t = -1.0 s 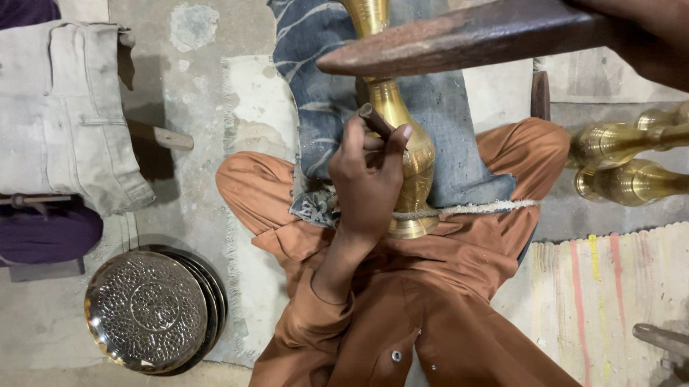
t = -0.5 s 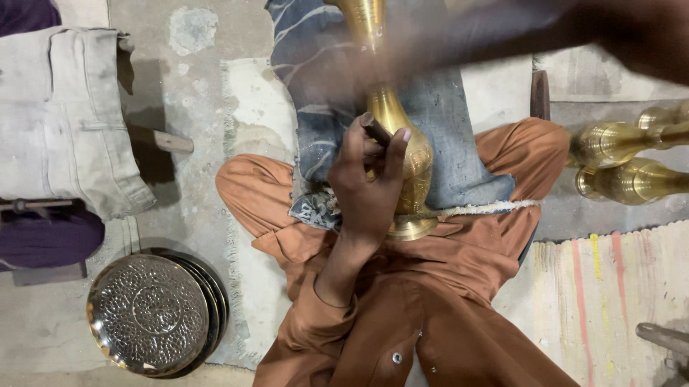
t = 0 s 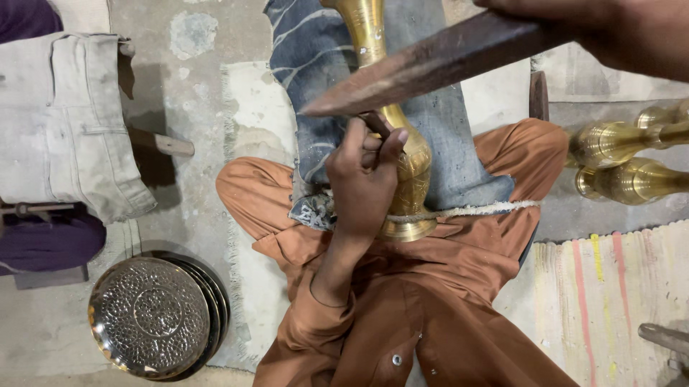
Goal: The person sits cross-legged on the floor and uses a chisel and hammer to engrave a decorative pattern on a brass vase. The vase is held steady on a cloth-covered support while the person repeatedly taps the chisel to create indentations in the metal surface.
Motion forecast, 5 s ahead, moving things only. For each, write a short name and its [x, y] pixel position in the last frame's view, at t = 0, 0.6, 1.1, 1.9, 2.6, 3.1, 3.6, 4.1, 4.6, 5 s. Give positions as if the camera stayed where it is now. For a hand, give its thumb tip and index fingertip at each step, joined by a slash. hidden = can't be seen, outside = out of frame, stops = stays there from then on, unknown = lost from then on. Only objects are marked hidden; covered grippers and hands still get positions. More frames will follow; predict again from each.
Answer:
dark wooden mallet stick: [452, 56] [561, 10] [480, 52] [471, 181] [513, 154] [592, 121] [536, 129] [534, 114] [579, 103] [563, 106]
metal chisel: [380, 127] [386, 124] [398, 113] [341, 69] [336, 43] [407, 94] [442, 107] [444, 105] [450, 108] [450, 120]
brass vase: [394, 118] [394, 118] [394, 118] [386, 128] [380, 108] [384, 118] stops
knotted rope: [458, 212] [458, 212] [458, 212] [437, 212] [429, 179] [434, 183] [438, 182] [443, 184] stops
left hand: [403, 130]/[387, 138] [412, 129]/[390, 129] [411, 123]/[397, 108] [376, 74]/[359, 75] [355, 42]/[341, 54] [417, 117]/[408, 97] [446, 129]/[457, 77] [447, 129]/[461, 81] [450, 132]/[465, 87] [445, 143]/[460, 98]
right hand: [538, 54]/[524, 16] [544, 45]/[539, 18] [556, 61]/[539, 11] [442, 245]/[450, 208] [470, 218]/[484, 187] [533, 206]/[554, 153] [516, 202]/[527, 169] [557, 172]/[594, 113] [575, 169]/[616, 103] [586, 178]/[632, 113]

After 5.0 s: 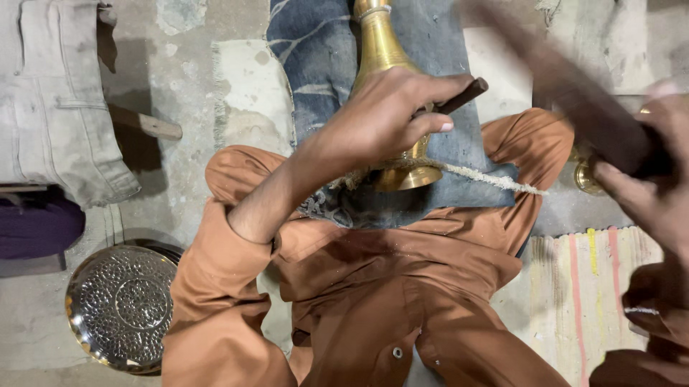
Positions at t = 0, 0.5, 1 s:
dark wooden mallet stick: [571, 91] [615, 85] [632, 85]
metal chisel: [458, 100] [453, 102] [448, 122]
left hand: [451, 125]/[469, 76] [449, 128]/[466, 77] [444, 145]/[464, 101]
right hand: [590, 166]/[642, 98] [579, 160]/[621, 106] [583, 175]/[647, 108]

